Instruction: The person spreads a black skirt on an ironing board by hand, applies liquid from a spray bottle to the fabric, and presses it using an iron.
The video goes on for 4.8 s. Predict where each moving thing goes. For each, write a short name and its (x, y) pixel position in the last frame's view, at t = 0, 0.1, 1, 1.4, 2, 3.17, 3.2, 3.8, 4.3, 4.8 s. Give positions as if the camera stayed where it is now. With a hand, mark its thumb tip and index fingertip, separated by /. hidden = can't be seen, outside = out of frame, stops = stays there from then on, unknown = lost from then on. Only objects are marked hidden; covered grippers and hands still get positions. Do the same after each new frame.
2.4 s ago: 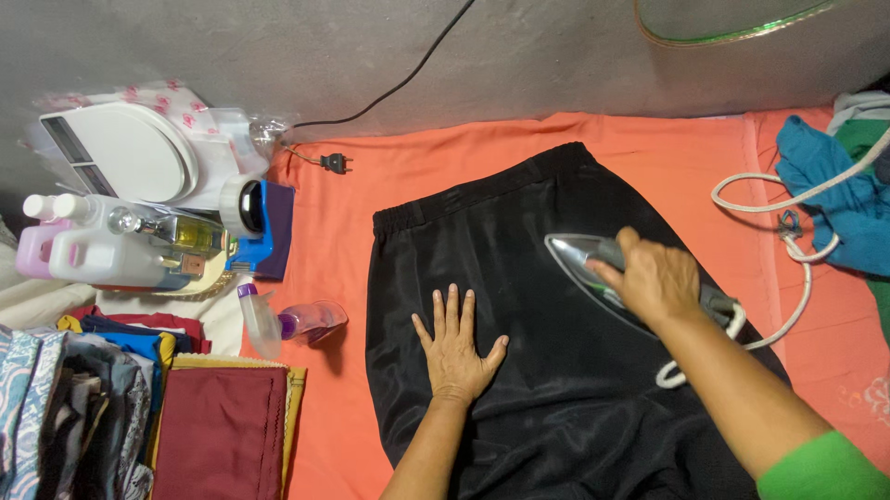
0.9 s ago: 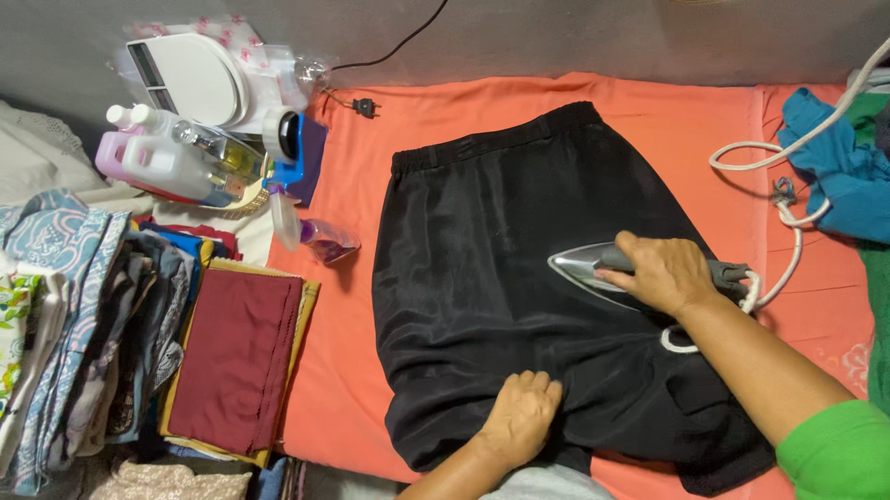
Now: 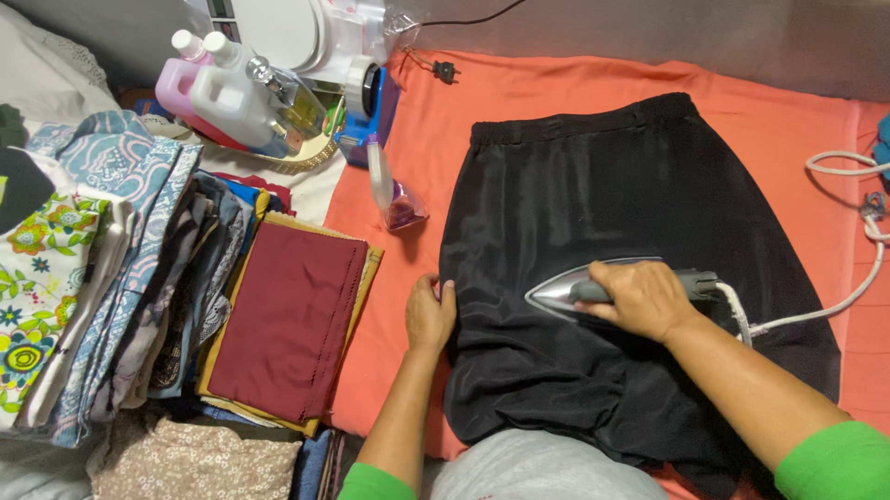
grey corded clothes iron: (619, 292) (602, 294) (536, 266) (527, 248) (535, 224) (526, 253) (528, 262) (509, 278) (535, 282) (561, 268)
left hand: (451, 282)/(435, 276) (455, 282)/(442, 282) (444, 281)/(440, 293) (442, 279)/(438, 290) (441, 281)/(438, 293) (440, 279)/(436, 290) (440, 279)/(436, 290) (440, 321)/(426, 308) (435, 323)/(420, 314) (467, 278)/(463, 247)
right hand: (579, 300)/(606, 280) (564, 305)/(590, 284) (500, 273)/(520, 253) (489, 246)/(516, 230) (499, 217)/(528, 206) (486, 251)/(512, 240) (488, 263)/(512, 251) (468, 290)/(488, 271) (495, 291)/(514, 264) (520, 270)/(547, 256)

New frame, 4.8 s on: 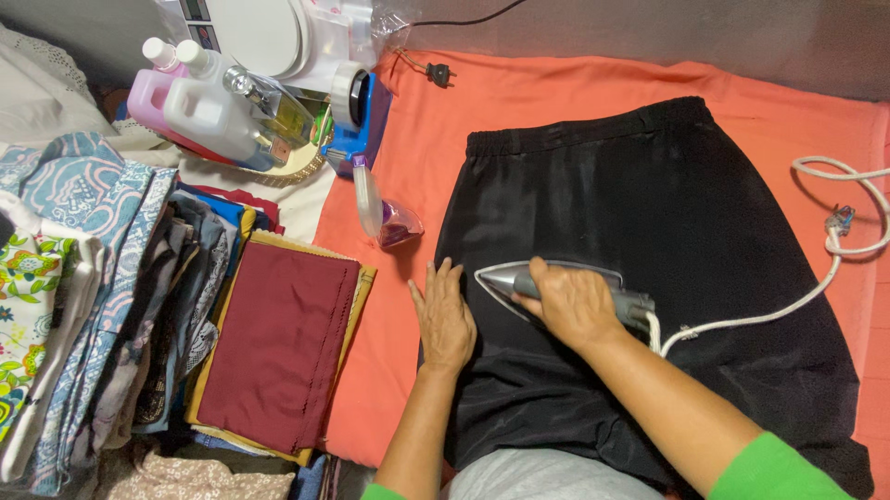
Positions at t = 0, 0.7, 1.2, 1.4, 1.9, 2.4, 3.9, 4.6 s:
grey corded clothes iron: (560, 292) (644, 255) (637, 230) (642, 233) (677, 205) (688, 201) (722, 156) (727, 170)
left hand: (460, 299)/(456, 267) (486, 287)/(461, 249) (485, 286)/(461, 250) (525, 262)/(510, 221) (534, 256)/(513, 216) (533, 257)/(514, 214) (595, 212)/(578, 156) (594, 213)/(576, 158)
right hand: (516, 294)/(545, 279) (603, 233)/(643, 225) (593, 225)/(628, 209) (594, 233)/(627, 216) (633, 183)/(677, 179) (644, 183)/(685, 170) (685, 132)/(732, 121) (699, 140)/(747, 135)

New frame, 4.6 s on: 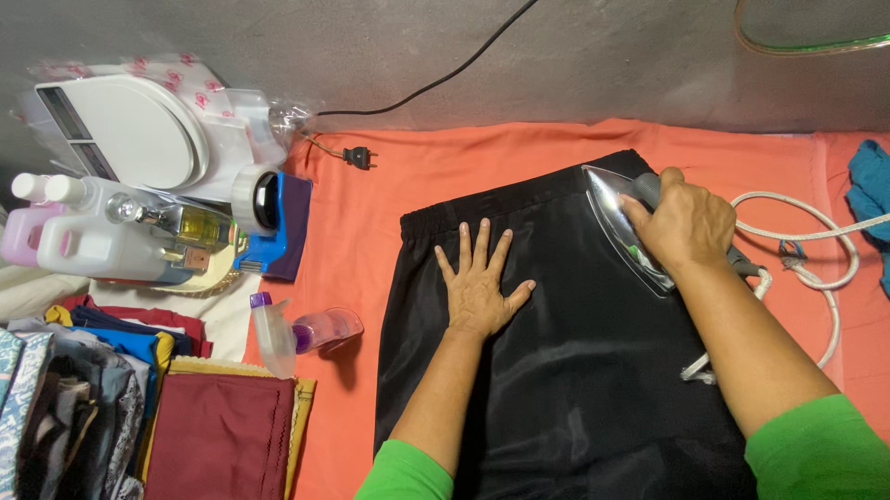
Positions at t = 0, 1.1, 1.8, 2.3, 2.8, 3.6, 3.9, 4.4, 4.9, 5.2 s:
black skirt: (570, 340) (590, 339) (596, 346) (596, 343) (594, 345) (593, 346) (590, 346) (589, 347) (583, 354) (578, 355)
grey corded clothes iron: (656, 229) (571, 230) (536, 271) (500, 264) (477, 285) (465, 328) (481, 294) (553, 377) (591, 322) (644, 331)
left hand: (536, 289)/(507, 233) (419, 225)/(400, 227) (412, 231)/(398, 223) (416, 252)/(407, 234) (390, 373)/(379, 363) (384, 372)/(381, 375) stops
right hand: (623, 203)/(668, 192) (527, 221)/(561, 208) (489, 269)/(521, 251) (449, 273)/(476, 254) (435, 305)/(454, 279) (429, 351)/(444, 322) (440, 315)/(460, 289) (508, 393)/(528, 363) (546, 326)/(578, 301) (597, 323)/(638, 304)

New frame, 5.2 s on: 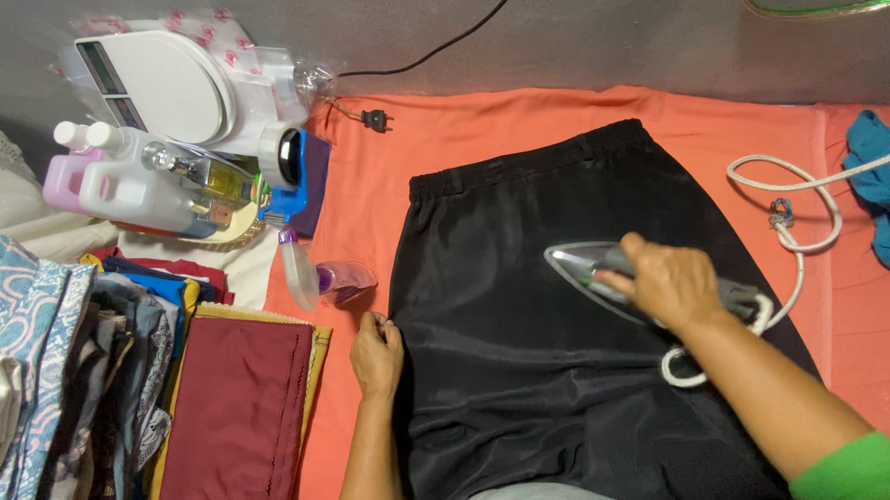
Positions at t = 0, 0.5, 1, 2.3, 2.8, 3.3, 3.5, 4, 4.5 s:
grey corded clothes iron: (642, 285) (645, 282) (583, 263) (461, 248) (497, 271) (569, 256) (596, 283) (656, 279) (740, 294)
right hand: (599, 277)/(639, 260) (606, 282)/(639, 258) (543, 278)/(565, 252) (415, 270)/(437, 246) (452, 291)/(473, 264) (522, 260)/(557, 239) (549, 281)/(583, 257) (614, 264)/(654, 246) (701, 270)/(750, 254)

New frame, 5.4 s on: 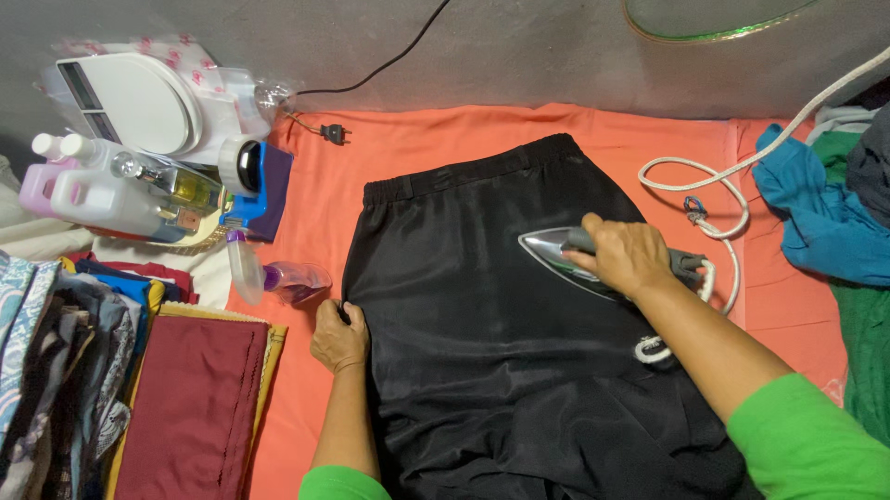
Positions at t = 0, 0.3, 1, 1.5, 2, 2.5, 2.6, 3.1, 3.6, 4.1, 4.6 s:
black skirt: (528, 319) (526, 314) (528, 311) (525, 317) (534, 319) (511, 319) (510, 318) (513, 286) (519, 302) (512, 303) (510, 311)
grey corded clothes iron: (605, 258) (574, 268) (559, 283) (700, 284) (768, 303) (760, 292) stops
left hand: (348, 305)/(342, 310) (347, 302)/(342, 308) (348, 302)/(343, 308) (349, 304)/(344, 309) (357, 305)/(345, 303) (389, 255)/(374, 253) (384, 243)/(375, 240) (381, 213)/(350, 190) (366, 399)/(337, 394) (457, 442)/(437, 386) (422, 419)/(415, 407)
right hand: (564, 259)/(597, 239) (530, 284)/(550, 256) (508, 281)/(534, 257) (657, 263)/(699, 236) (687, 271)/(723, 256) (563, 198)/(596, 179) (562, 180)/(577, 174) (556, 157)/(580, 104) (669, 353)/(716, 336) (635, 404)/(650, 340) (656, 399)/(682, 371)

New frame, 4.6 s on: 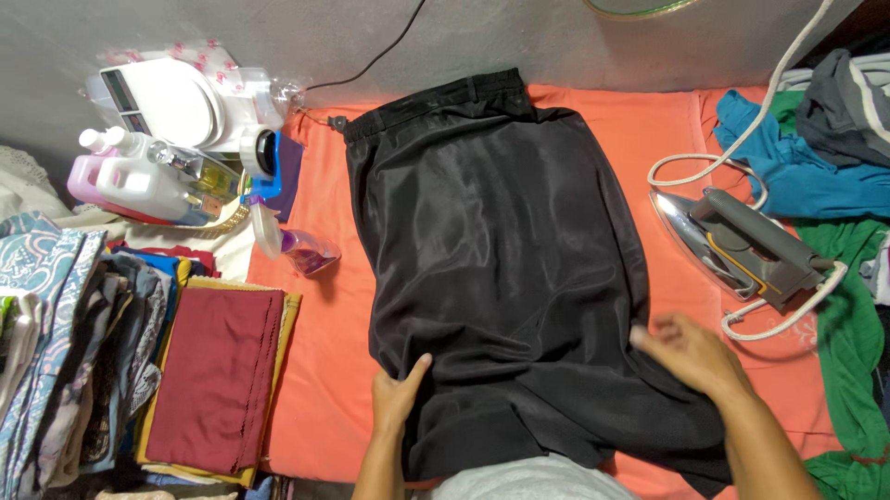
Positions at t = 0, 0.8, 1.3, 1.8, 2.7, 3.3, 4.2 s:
black skirt: (508, 278) (506, 283) (495, 281) (496, 272) (496, 272) (499, 260) (499, 264)
grey corded clothes iron: (737, 247) (737, 247) (732, 237) (713, 254) (616, 195) (606, 177) (540, 228)
left hand: (427, 367)/(421, 362) (405, 353)/(355, 329) (502, 365)/(497, 356) (528, 376)/(536, 323) (530, 358)/(510, 302) (373, 259)/(357, 243) (352, 241)/(346, 244)
right hand: (641, 342)/(666, 320) (662, 319)/(686, 306) (698, 240)/(714, 227) (678, 234)/(718, 208) (584, 171)/(618, 163) (564, 161)/(598, 145) (516, 243)/(520, 221)

